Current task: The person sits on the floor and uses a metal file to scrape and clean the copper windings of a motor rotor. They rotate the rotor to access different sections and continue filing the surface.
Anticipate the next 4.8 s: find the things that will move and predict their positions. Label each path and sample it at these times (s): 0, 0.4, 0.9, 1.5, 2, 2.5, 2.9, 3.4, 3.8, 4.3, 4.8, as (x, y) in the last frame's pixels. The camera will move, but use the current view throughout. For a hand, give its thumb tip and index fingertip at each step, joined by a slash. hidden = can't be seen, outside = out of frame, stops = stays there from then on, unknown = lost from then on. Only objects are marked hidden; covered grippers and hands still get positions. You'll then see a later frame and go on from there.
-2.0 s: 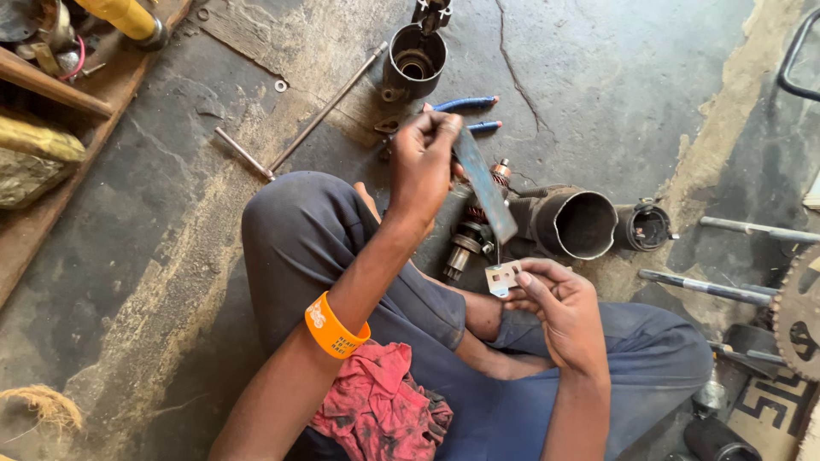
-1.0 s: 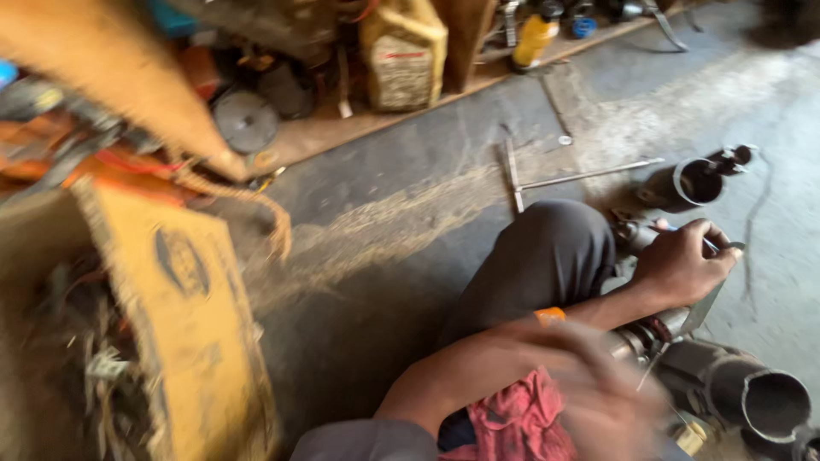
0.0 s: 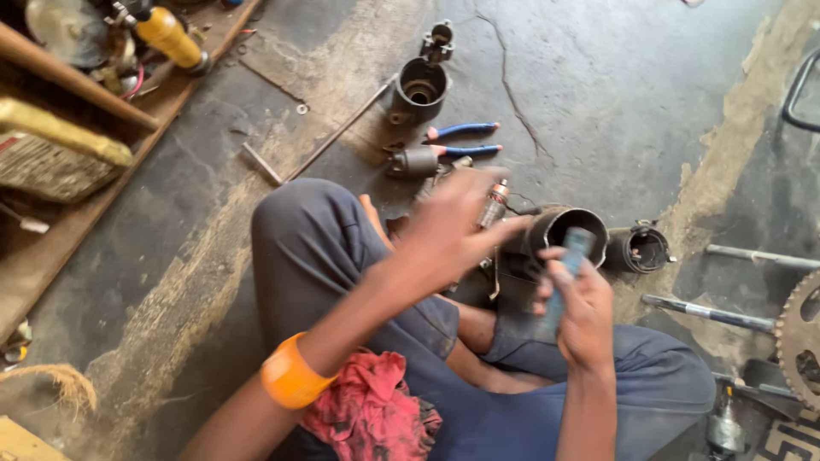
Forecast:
blue hacksaw blade (flat file): (564, 279) (575, 251) (708, 258) hidden hidden (530, 264) (556, 317) hidden hidden hidden hidden
motor rotor with copper windings: (491, 211) (431, 220) (415, 203) (398, 170) (386, 163) (423, 194) (457, 236) (477, 288) (511, 317) (481, 280) (412, 245)
large black cylindrical motor housing: (559, 242) (559, 242) (559, 242) (490, 191) (513, 132) (503, 119) stops
left hand: (522, 222)/(503, 173) (445, 216)/(417, 168) (442, 203)/(409, 168) (407, 113)/(405, 118) (368, 95)/(387, 96) (426, 143)/(440, 138) (477, 177)/(489, 182) (488, 200)/(523, 223) (535, 219)/(569, 267) (467, 247)/(505, 251) (426, 219)/(436, 229)
right hand: (551, 264)/(540, 253) (577, 231)/(564, 227) (693, 230)/(688, 229) (470, 214)/(528, 161) (495, 148)/(556, 102) (491, 262)/(500, 239) (514, 303)/(531, 275) (517, 290)/(480, 243) (543, 322)/(540, 264) (493, 301)/(482, 290) (664, 256)/(646, 242)

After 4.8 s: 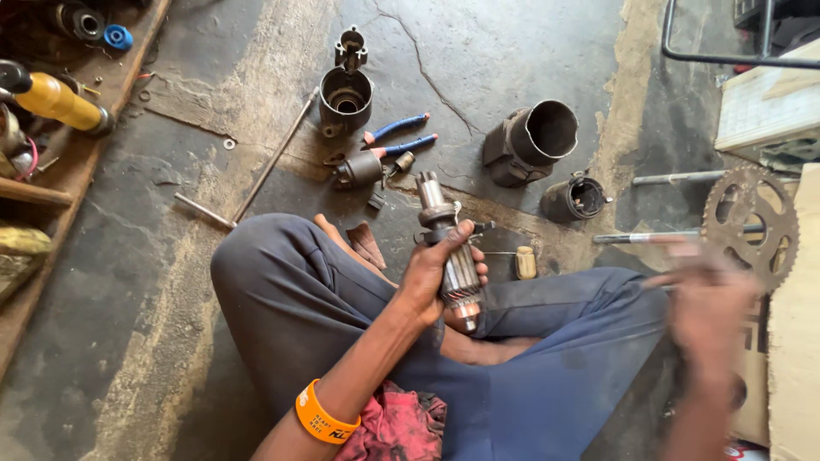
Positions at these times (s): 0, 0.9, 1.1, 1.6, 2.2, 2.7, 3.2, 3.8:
motor rotor with copper windings: (448, 251) (420, 222) (417, 219) (372, 203) (321, 213) (339, 211) (380, 208) (477, 185)
sprocket stand with metal legs: (751, 229) (755, 222) (774, 203) outside (524, 181) (486, 205) (493, 214) (482, 205)
left hand: (467, 225)/(471, 237) (438, 207)/(441, 210) (437, 205)/(439, 209) (388, 184)/(382, 159) (326, 190)/(341, 184) (344, 197)/(356, 158) (404, 217)/(388, 160) (512, 182)/(487, 183)
right hand: (684, 270)/(667, 256) (702, 255)/(752, 229) (741, 236)/(792, 198) (714, 287)/(742, 222) (509, 247)/(490, 196) (469, 282)/(447, 235) (507, 289)/(455, 250) (539, 303)/(552, 259)

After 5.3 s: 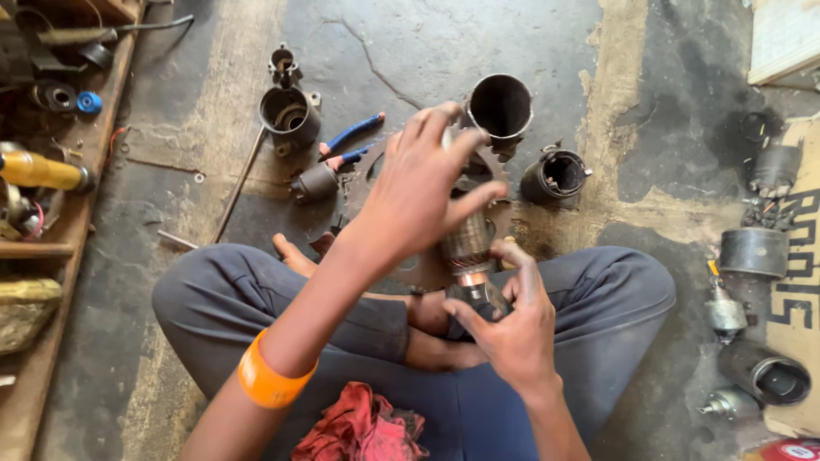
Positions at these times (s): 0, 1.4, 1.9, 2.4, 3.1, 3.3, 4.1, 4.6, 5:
blue hacksaw blade (flat file): hidden (521, 293) (513, 266) (551, 310) (492, 341) (418, 346) (378, 349) (374, 347) (422, 312)
motor rotor with copper windings: (464, 224) (490, 208) (448, 182) (438, 187) (334, 237) (288, 256) (274, 264) stops
left hand: (499, 192)/(481, 134) (498, 235)/(500, 137) (455, 179)/(466, 132) (452, 188)/(470, 158) (356, 241)/(354, 219) (300, 252)/(306, 236) (283, 259)/(290, 246) stops
right hand: (450, 304)/(498, 248) (475, 284)/(507, 242) (464, 258)/(489, 211) (550, 302)/(525, 294) (487, 335)/(456, 344) (387, 347)/(371, 323) (348, 320)/(355, 303) (348, 325)/(346, 312) (413, 339)/(417, 312)

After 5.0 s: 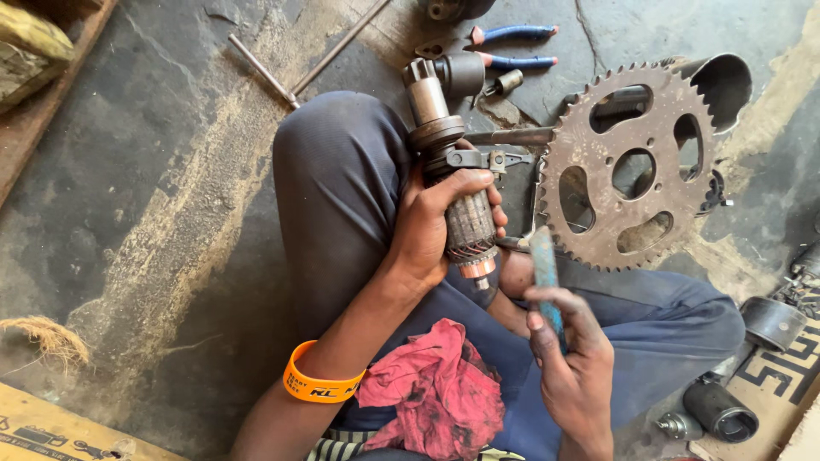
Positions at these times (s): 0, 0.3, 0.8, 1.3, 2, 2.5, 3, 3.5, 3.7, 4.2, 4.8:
blue hacksaw blade (flat file): (548, 292) (573, 297) (505, 367) (591, 302) (548, 337) (542, 335) (561, 327) (549, 335) (555, 325) stops
motor rotor with copper windings: (454, 174) (453, 178) (441, 177) (441, 179) (443, 175) stops
left hand: (483, 177)/(477, 158) (476, 181)/(473, 154) (455, 183)/(472, 150) (459, 184)/(467, 149) (467, 183)/(469, 154) stops
right hand: (530, 315)/(535, 287) (568, 368)/(578, 320) (468, 365)/(478, 362) (547, 288)/(551, 277) (505, 286)/(516, 267) (506, 276)/(508, 265) (519, 278)/(516, 265) (509, 275)/(509, 265) (512, 271)/(510, 264) (514, 276)/(510, 260) (513, 280)/(507, 271)

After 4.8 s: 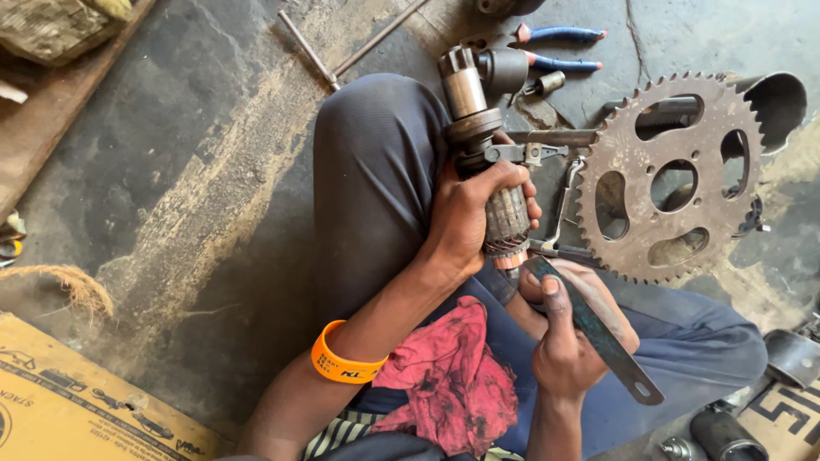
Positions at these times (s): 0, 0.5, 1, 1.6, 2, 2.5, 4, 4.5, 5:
blue hacksaw blade (flat file): (593, 329) (597, 323) (586, 321) (603, 349) (589, 338) (587, 333) (601, 346) (590, 345) (577, 348)
left hand: (518, 171)/(512, 147) (517, 166)/(515, 154) (521, 167)/(522, 170) (513, 169)/(526, 181) (513, 171)/(525, 174) (515, 175)/(514, 151) (511, 170)/(524, 184) (516, 174)/(527, 185) (518, 178)/(519, 153)
right hand: (552, 278)/(546, 268) (555, 273)/(552, 267) (550, 267)/(543, 298) (564, 313)/(542, 311) (541, 278)/(535, 310) (539, 272)/(525, 289) (564, 299)/(537, 326) (543, 285)/(528, 318) (534, 282)/(527, 316)

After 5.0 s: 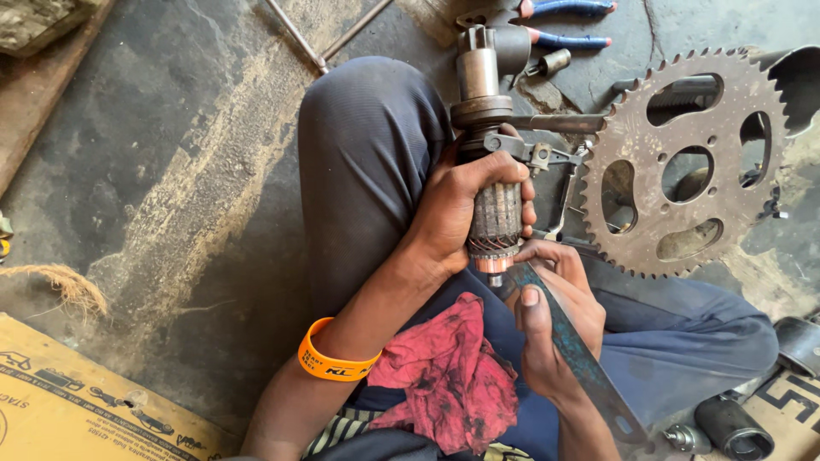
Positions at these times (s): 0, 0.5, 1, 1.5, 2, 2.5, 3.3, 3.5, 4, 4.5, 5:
blue hacksaw blade (flat file): (575, 351) (578, 349) (572, 339) (570, 341) (566, 338) (585, 340) (630, 377) (583, 377) (585, 353) (567, 362) (567, 356)
motor rotor with copper windings: (488, 156) (489, 153) (490, 150) (489, 155) (487, 159) (492, 216) (489, 220) (463, 158) (468, 164) (468, 157) (471, 158)
left hand: (515, 166)/(516, 138) (513, 165)/(520, 143) (515, 158)/(522, 157) (513, 164)/(516, 141) (497, 161)/(523, 138) (518, 259)/(536, 215) (510, 260)/(529, 220) (489, 173)/(511, 142) (486, 183)/(511, 149) (488, 178)/(511, 146) (494, 180)/(513, 148)
right hand: (530, 281)/(522, 315) (530, 279)/(519, 300) (528, 269)/(517, 280) (530, 273)/(523, 293) (518, 306)/(495, 298) (537, 289)/(518, 273) (614, 333)/(599, 335) (559, 351)/(550, 321) (518, 301)/(535, 286) (512, 306)/(527, 292) (515, 299)/(530, 289)

